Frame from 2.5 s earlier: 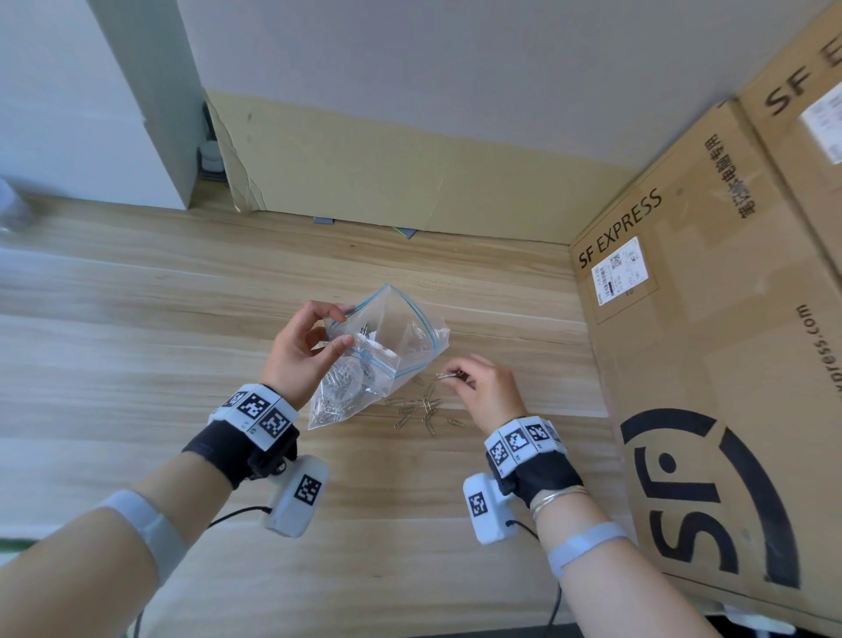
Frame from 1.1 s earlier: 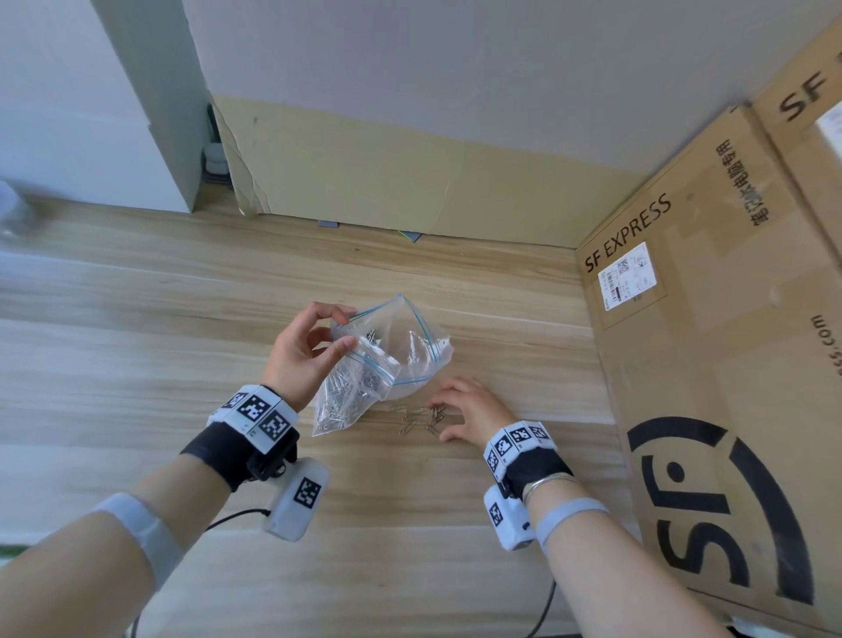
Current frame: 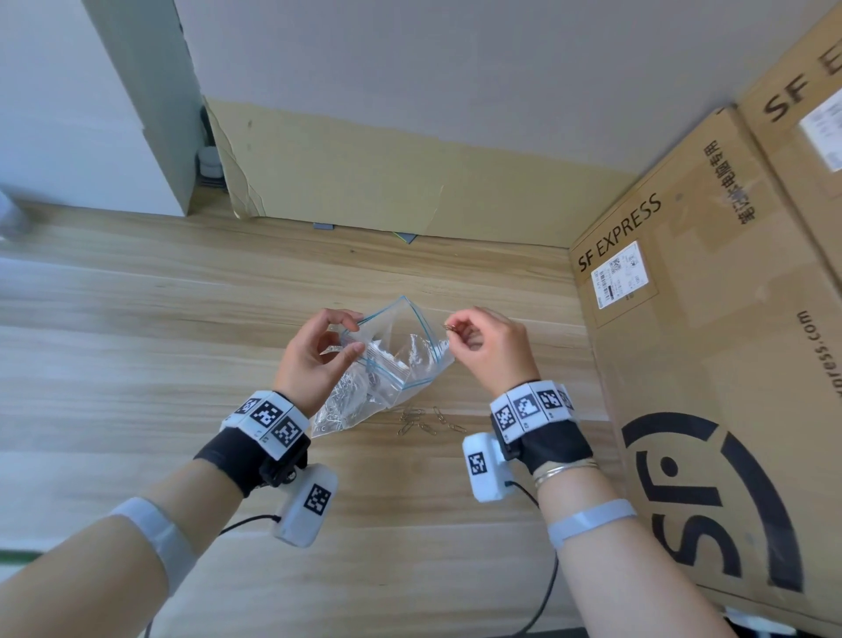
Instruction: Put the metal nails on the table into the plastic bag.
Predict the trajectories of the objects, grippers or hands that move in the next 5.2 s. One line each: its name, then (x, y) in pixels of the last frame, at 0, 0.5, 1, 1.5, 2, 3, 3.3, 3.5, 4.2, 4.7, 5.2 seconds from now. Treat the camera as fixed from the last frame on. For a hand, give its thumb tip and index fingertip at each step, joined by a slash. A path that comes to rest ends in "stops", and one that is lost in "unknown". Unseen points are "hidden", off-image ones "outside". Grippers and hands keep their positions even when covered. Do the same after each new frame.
right hand: (453, 334)/(447, 328) (455, 367)/(453, 362) (441, 420)/(440, 416) (412, 434)/(406, 421) (433, 412)/(429, 410) (453, 372)/(452, 366) (432, 437)/(431, 409) (434, 424)/(434, 415) (476, 350)/(474, 347) (450, 332)/(449, 328) (443, 428)/(443, 423)

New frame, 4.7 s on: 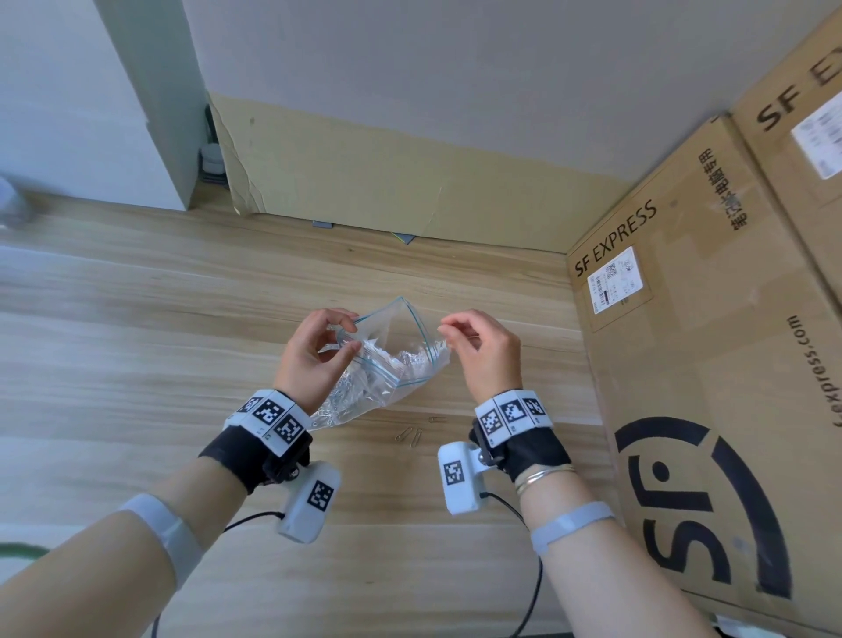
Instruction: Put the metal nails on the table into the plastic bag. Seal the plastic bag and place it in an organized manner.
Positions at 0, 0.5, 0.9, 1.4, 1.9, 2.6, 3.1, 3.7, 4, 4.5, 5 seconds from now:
clear zip plastic bag: (380, 362) (380, 362) (378, 363) (377, 363) (379, 363) (379, 362) (374, 362) (379, 371) (382, 362) (425, 344) (414, 348)
bunch of metal nails: (410, 433) (410, 433) (410, 433) (404, 437) (408, 433) (466, 356) hidden hidden hidden hidden hidden
left hand: (362, 344)/(356, 333) (361, 344)/(354, 335) (355, 345)/(350, 335) (358, 346)/(354, 337) (358, 344)/(355, 337) (359, 341)/(356, 333) (358, 341)/(354, 331) (391, 344)/(384, 293) (367, 315)/(365, 257) (403, 328)/(391, 326) (392, 317)/(390, 318)
right hand: (443, 330)/(443, 325) (436, 427)/(435, 422) (435, 444)/(423, 427) (408, 437)/(407, 430) (415, 431)/(414, 427) (462, 357)/(457, 354) (417, 333)/(416, 320) (384, 322)/(393, 325) (418, 352)/(394, 315) (484, 321)/(450, 318) (390, 313)/(394, 305)

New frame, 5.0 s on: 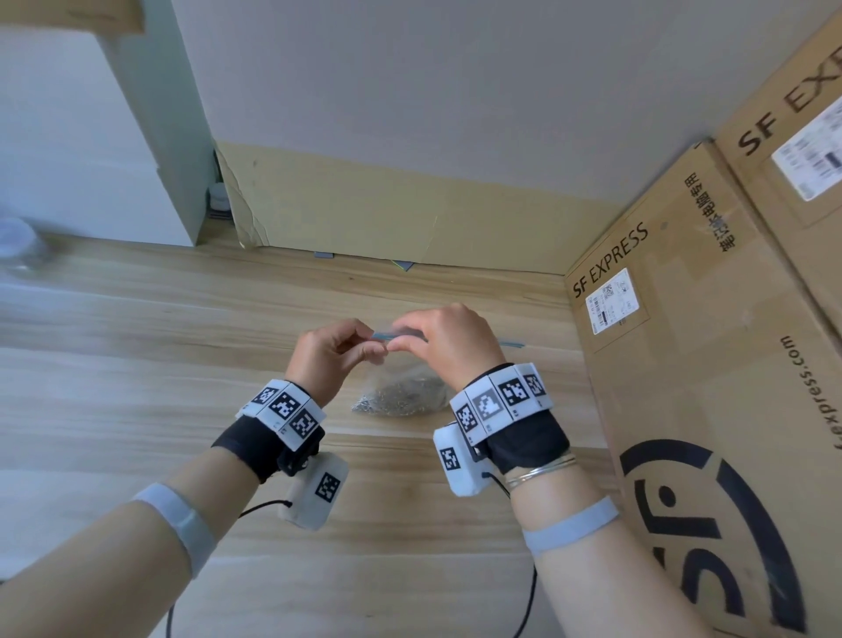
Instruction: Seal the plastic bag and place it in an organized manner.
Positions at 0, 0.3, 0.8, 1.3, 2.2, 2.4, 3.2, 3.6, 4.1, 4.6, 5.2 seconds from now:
clear zip plastic bag: (408, 376) (407, 377) (407, 378) (403, 377) (404, 380) (403, 378) (399, 365) (397, 363) (396, 359) (391, 367) (391, 381)
left hand: (386, 346)/(384, 348) (386, 340)/(381, 350) (386, 336)/(385, 338) (382, 333)/(374, 348) (389, 338)/(387, 347) (388, 331)/(382, 343) (351, 312)/(349, 321) (348, 308)/(346, 319) (349, 324)/(346, 308) (341, 358)/(348, 308) (357, 388)/(339, 361)
right hand: (383, 342)/(388, 334) (382, 338)/(387, 333) (385, 337)/(389, 340) (384, 343)/(386, 328) (388, 340)/(397, 348) (393, 339)/(405, 346) (465, 335)/(474, 348) (467, 333)/(501, 361) (452, 346)/(453, 347) (451, 359)/(463, 323) (418, 390)/(431, 378)

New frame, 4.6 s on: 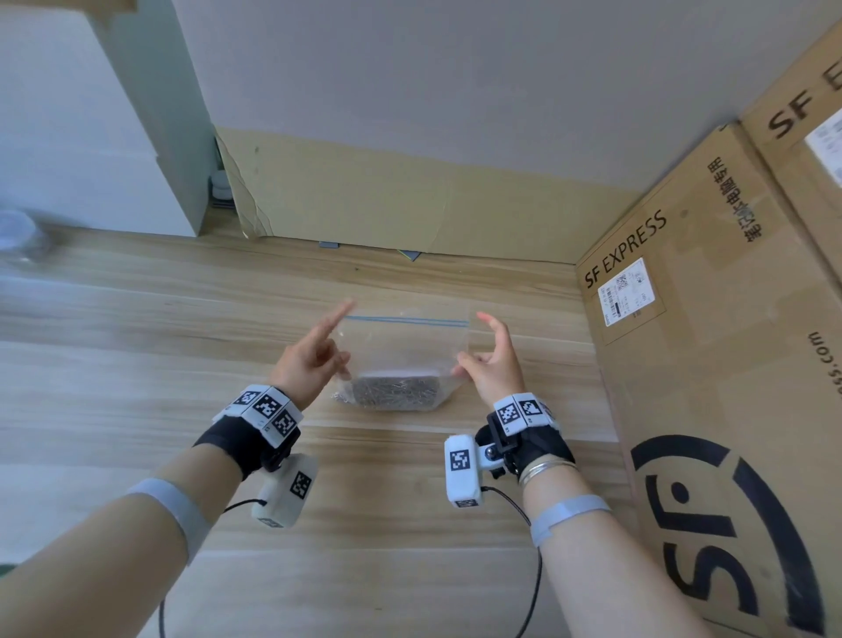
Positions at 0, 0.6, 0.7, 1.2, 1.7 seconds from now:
clear zip plastic bag: (399, 362) (398, 375) (397, 375) (417, 308) (417, 278)
left hand: (347, 353)/(354, 302) (363, 382)/(346, 354) (369, 371)/(345, 373) (388, 288)/(378, 300) (385, 264)/(378, 273)
right hand: (460, 353)/(472, 316) (425, 385)/(439, 372) (432, 369)/(437, 374) (458, 294)/(454, 308) (455, 269)/(453, 276)

